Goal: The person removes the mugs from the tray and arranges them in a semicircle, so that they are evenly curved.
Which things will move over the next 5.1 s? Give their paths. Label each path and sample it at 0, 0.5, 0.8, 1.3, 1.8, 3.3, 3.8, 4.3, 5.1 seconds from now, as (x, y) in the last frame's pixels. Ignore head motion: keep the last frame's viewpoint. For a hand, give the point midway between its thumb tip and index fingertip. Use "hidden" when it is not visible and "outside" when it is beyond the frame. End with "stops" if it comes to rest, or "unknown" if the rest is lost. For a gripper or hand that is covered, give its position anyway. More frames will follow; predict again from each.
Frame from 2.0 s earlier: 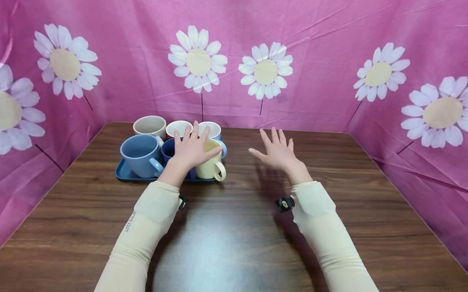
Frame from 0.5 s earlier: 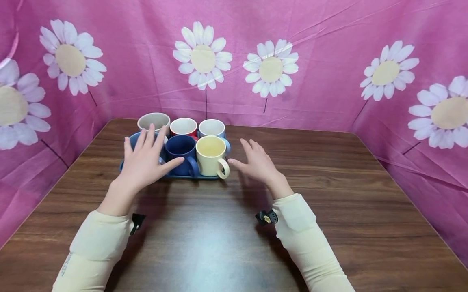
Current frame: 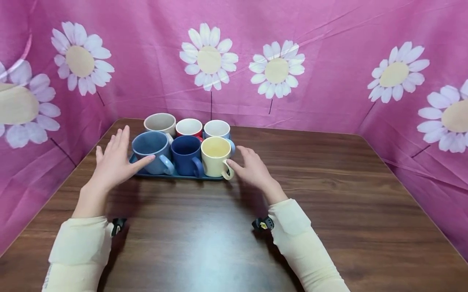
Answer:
yellow mug: (216, 157) (216, 157) (216, 157) (216, 156) (216, 156) (217, 155) (228, 155) (255, 160) (297, 150)
left hand: (139, 140) (126, 147) (120, 149) (124, 156) (127, 161) (133, 166) stops
right hand: (237, 154) (234, 157) (231, 160) (230, 165) (227, 164) (231, 165) (243, 165) (274, 172) (313, 160)

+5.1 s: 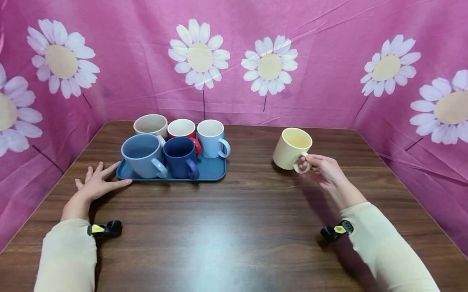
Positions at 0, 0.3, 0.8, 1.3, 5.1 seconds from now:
yellow mug: (292, 148) (302, 146) (313, 139) (318, 134) (313, 131)
right hand: (309, 158) (317, 154) (327, 145) (331, 139) (328, 149)

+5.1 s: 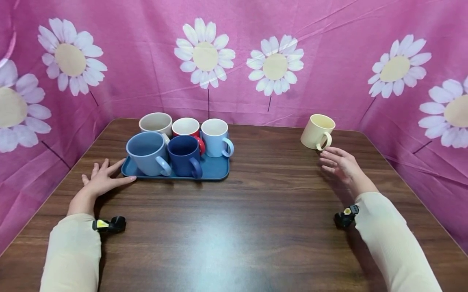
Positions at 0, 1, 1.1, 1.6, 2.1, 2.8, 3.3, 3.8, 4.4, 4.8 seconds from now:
navy blue mug: (184, 156) (184, 156) (184, 156) (184, 156) (184, 156) (184, 156) (184, 155) (184, 155) (185, 151) (200, 153)
right hand: (333, 151) (283, 152) (275, 153) (248, 154) (221, 154) (199, 161) (194, 163) (192, 164) (197, 160) (215, 164)

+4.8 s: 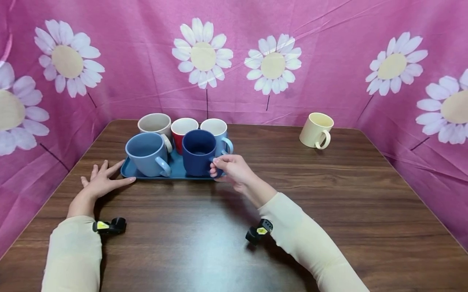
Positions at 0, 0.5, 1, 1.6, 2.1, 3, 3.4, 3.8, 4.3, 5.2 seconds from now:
navy blue mug: (199, 152) (227, 160) (257, 157) (284, 139) (291, 132) (295, 130) stops
right hand: (214, 164) (244, 173) (276, 170) (300, 148) (305, 139) (308, 135) stops

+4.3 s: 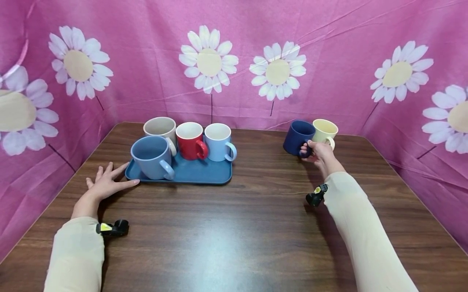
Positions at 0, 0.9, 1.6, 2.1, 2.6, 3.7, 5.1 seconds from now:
right hand: (313, 142) (312, 142) (318, 149) (318, 156) (303, 158) (244, 162) (171, 163)

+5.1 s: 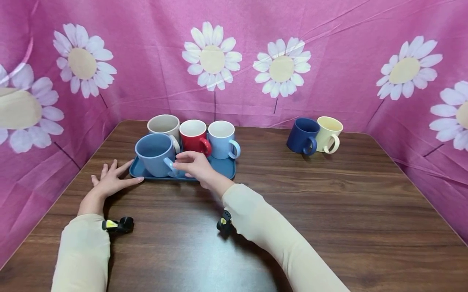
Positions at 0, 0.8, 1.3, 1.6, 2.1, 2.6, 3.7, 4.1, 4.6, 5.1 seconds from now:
large slate-blue mug: (156, 155) (156, 155) (156, 155) (156, 153) (162, 160) (182, 164) (241, 166) (263, 160) (277, 150) (281, 144)
right hand: (175, 161) (166, 165) (168, 166) (170, 164) (179, 170) (201, 175) (261, 179) (284, 172) (294, 161) (297, 154)

